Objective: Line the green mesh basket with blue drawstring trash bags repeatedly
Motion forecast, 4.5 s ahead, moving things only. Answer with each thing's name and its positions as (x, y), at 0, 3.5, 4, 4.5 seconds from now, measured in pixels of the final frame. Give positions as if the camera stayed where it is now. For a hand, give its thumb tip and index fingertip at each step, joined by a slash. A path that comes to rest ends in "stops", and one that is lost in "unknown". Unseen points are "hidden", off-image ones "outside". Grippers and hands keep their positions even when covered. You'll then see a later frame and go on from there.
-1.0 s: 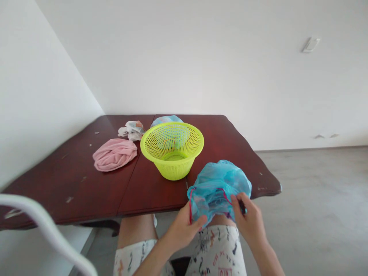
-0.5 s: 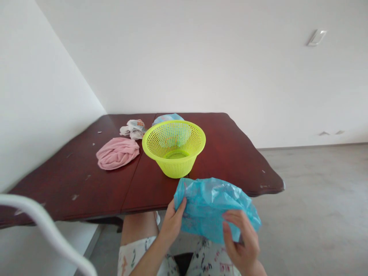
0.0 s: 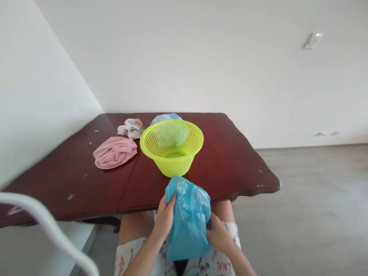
blue drawstring trash bag: (188, 217) (233, 223) (227, 221) (222, 219)
right hand: (197, 228)/(197, 221) (258, 163)/(260, 165) unknown

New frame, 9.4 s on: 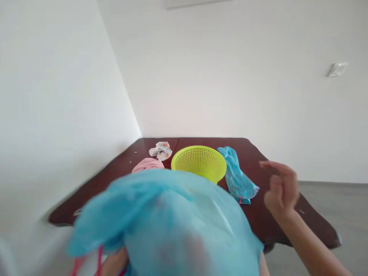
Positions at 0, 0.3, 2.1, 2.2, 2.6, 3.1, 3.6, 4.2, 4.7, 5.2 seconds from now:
blue drawstring trash bag: hidden (220, 249) (201, 268) (202, 268) outside (202, 274) (197, 273) (208, 271) (200, 264) (207, 269)
right hand: (270, 180)/(260, 166) (232, 268)/(234, 224) (221, 223)/(220, 228) (226, 224)/(225, 229) (218, 227)/(217, 231) (223, 231)/(218, 239) (211, 230)/(213, 241) (217, 234)/(220, 243) (220, 231)/(223, 241) (222, 229)/(225, 241)

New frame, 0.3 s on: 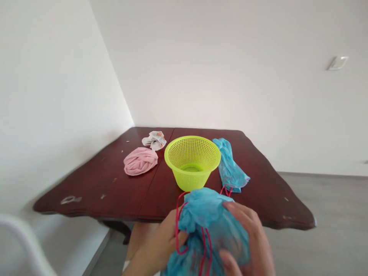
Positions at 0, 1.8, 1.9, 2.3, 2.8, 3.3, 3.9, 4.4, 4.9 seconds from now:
blue drawstring trash bag: (210, 234) (190, 251) (192, 252) (195, 259) (191, 257) (187, 256) (198, 254) (190, 248) (197, 252)
right hand: (220, 251)/(225, 211) (212, 210)/(211, 215) (217, 211)/(216, 216) (209, 214)/(208, 218) (213, 218)/(208, 225) (202, 217)/(203, 227) (208, 221)/(210, 228) (211, 217)/(213, 227) (213, 215)/(215, 227)

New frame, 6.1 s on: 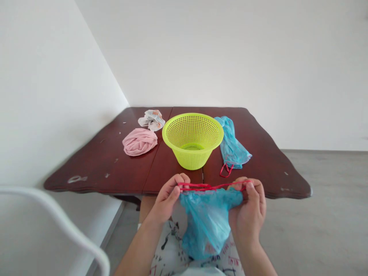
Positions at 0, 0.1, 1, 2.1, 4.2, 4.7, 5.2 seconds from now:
blue drawstring trash bag: (208, 221) (204, 218) (208, 220) (187, 231) hidden (235, 199) (235, 213)
left hand: (176, 186)/(179, 193) (175, 182)/(177, 189) (152, 171)/(151, 188) (161, 160)/(164, 161) unknown
right hand: (246, 181)/(245, 187) (242, 181)/(242, 188) (293, 196)/(287, 198) (206, 220)/(208, 238) (259, 195)/(253, 173) (230, 213)/(220, 185) unknown

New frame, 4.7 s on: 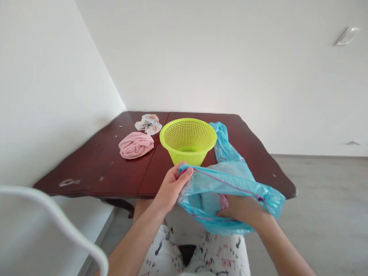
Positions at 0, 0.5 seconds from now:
blue drawstring trash bag: (227, 197) (225, 207)
left hand: (196, 169)/(190, 176) (178, 176)/(189, 176)

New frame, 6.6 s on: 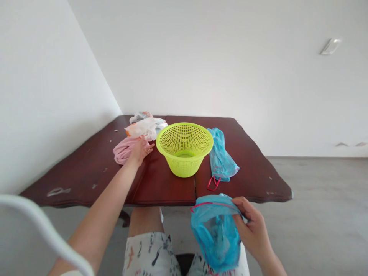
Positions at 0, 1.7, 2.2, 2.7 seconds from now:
blue drawstring trash bag: (217, 230) (211, 244) (180, 234) (176, 217)
white and orange plastic bag: (146, 128) (165, 131) stops
left hand: (146, 134)/(149, 138) (207, 231)/(206, 196) (185, 200)/(190, 194) (153, 189)/(152, 192)
right hand: (230, 210)/(227, 210) (205, 223)/(199, 217) outside/(188, 222) unknown

